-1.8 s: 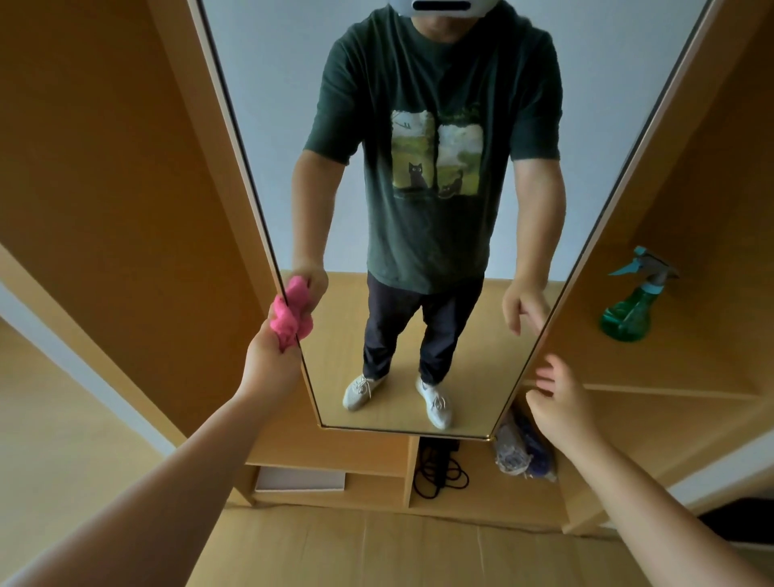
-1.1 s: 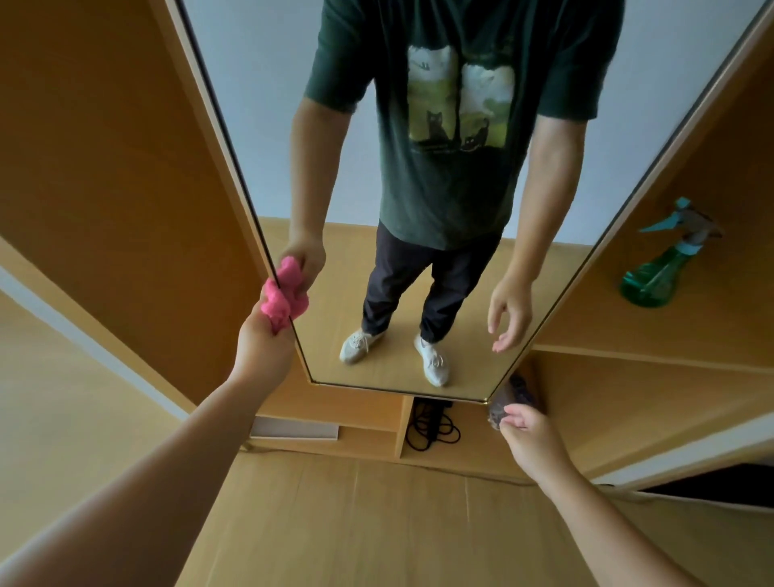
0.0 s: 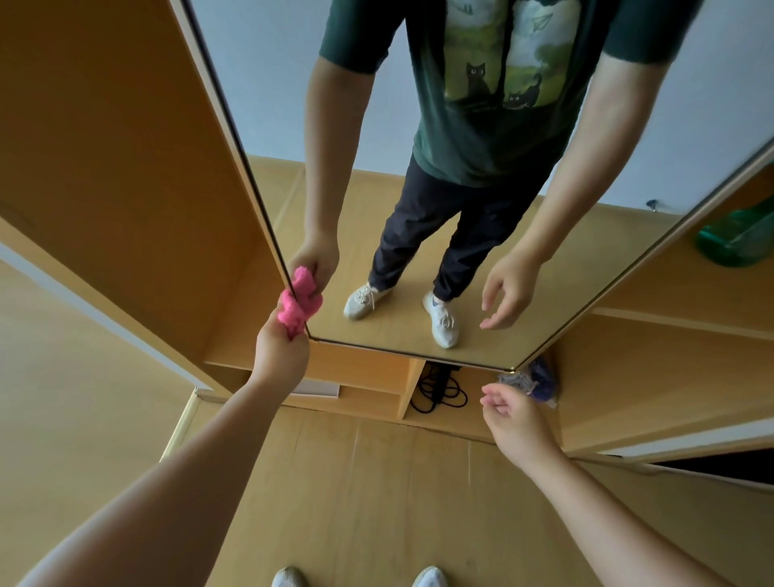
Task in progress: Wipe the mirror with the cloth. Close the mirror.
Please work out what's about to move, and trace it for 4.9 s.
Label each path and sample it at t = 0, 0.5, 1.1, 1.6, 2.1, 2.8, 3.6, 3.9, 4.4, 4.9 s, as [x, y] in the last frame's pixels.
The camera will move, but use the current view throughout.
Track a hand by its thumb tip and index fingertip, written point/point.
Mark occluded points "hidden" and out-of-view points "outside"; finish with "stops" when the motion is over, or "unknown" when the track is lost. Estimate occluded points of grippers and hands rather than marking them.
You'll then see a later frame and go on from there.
pink cloth: [291, 312] [298, 328] [297, 333] [109, 298] hidden hidden hidden hidden hidden hidden
framed full-length mirror: [450, 157] [450, 157] [450, 157] [450, 157] [450, 157] [450, 157] outside outside outside outside
left hand: [292, 340]/[297, 307] [298, 355]/[308, 326] [301, 346]/[305, 323] [82, 336]/[86, 253] unknown
right hand: [487, 408]/[480, 391] [477, 412]/[469, 394] [455, 407]/[445, 389] [267, 324]/[261, 287] unknown

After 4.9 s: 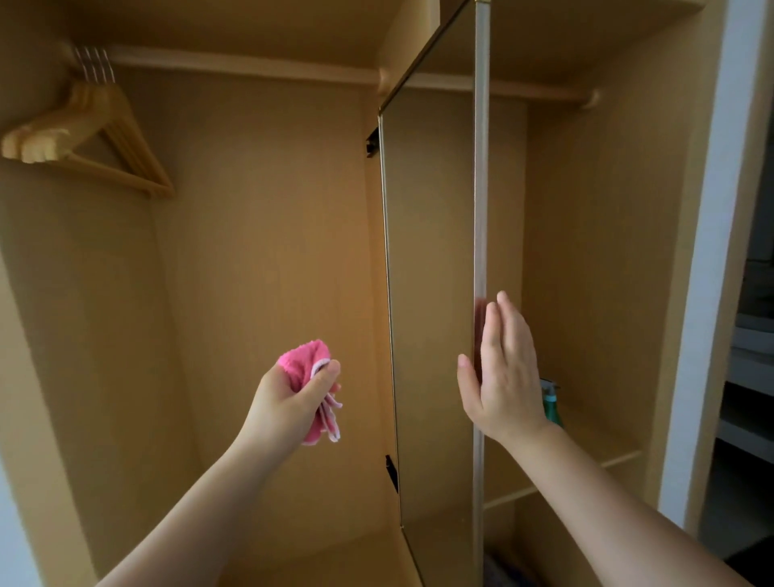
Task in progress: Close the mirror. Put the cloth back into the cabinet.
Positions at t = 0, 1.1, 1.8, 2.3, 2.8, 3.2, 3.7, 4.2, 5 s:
pink cloth: [312, 382] [311, 367] [310, 368] [359, 389] [499, 403] [530, 412] [513, 397] [516, 403] [525, 433]
framed full-length mirror: [435, 333] [408, 308] [399, 308] [406, 320] stops
green spray bottle: [551, 407] [551, 407] [551, 407] [551, 407] [551, 407] [551, 407] [551, 407] [552, 406] [554, 423]
left hand: [330, 364]/[334, 391] [328, 349]/[329, 370] [326, 349]/[328, 369] [379, 373]/[376, 397] [520, 392]/[509, 415] [541, 402]/[544, 423] [524, 390]/[521, 401] [526, 396]/[520, 407] [536, 425]/[522, 421]
right hand: [463, 348]/[486, 302] [407, 321]/[431, 276] [397, 322]/[420, 273] [445, 357]/[454, 317] [561, 376]/[557, 350] [589, 383]/[586, 360] [561, 393]/[561, 366] [546, 392]/[542, 390] [542, 402]/[532, 392]

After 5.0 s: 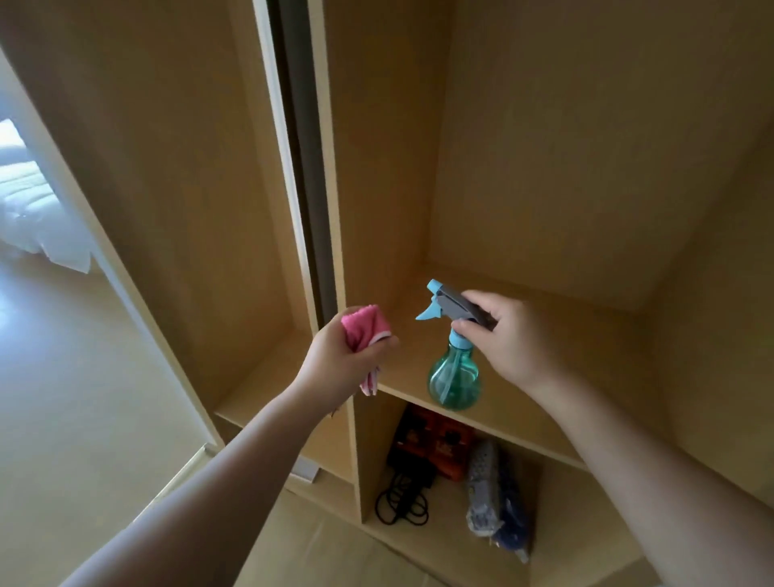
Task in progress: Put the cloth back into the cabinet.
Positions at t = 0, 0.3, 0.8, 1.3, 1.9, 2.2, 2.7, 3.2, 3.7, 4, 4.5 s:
pink cloth: [366, 335] [200, 350] [39, 356] [88, 333] [145, 333] [181, 374] [223, 450] [257, 472] [265, 466] stops
green spray bottle: [455, 357] [314, 362] [138, 381] [174, 347] [185, 381] [214, 425] [258, 492] [307, 495] [325, 482] [326, 483] [337, 477]
left hand: [394, 337]/[382, 322] [231, 350]/[214, 332] [63, 357]/[64, 340] [108, 334]/[105, 318] [157, 344]/[155, 325] [184, 384]/[187, 376] [227, 460]/[229, 448] [262, 482]/[263, 468] [271, 474]/[269, 463] stops
right hand: [455, 322]/[450, 302] [313, 328]/[307, 307] [137, 347]/[135, 329] [169, 326]/[170, 311] [192, 372]/[199, 363] [220, 419]/[230, 411] [264, 489]/[268, 484] [312, 488]/[318, 481] [330, 474]/[337, 465] [325, 497]/[337, 489] [315, 497]/[335, 486]

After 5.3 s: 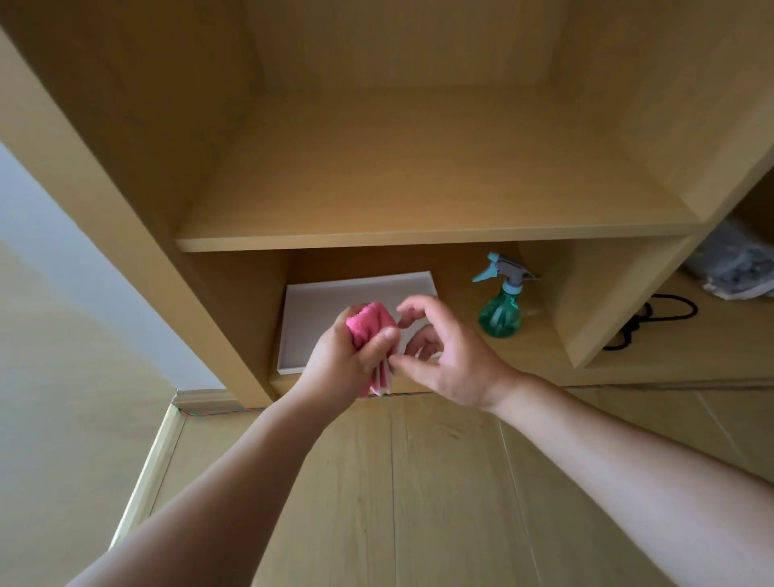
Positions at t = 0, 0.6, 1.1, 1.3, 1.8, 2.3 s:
pink cloth: [374, 336] [377, 348] [363, 342] [359, 337] [355, 322] [351, 327]
left hand: [398, 327]/[385, 325] [362, 358]/[367, 323] [324, 321]/[325, 318] [316, 327]/[313, 311] [308, 324]/[319, 309] [349, 351]/[330, 327]
right hand: [388, 358]/[393, 315] [378, 382]/[368, 329] [397, 336]/[395, 338] [387, 328]/[396, 307] [395, 317]/[388, 311] [379, 349]/[389, 325]

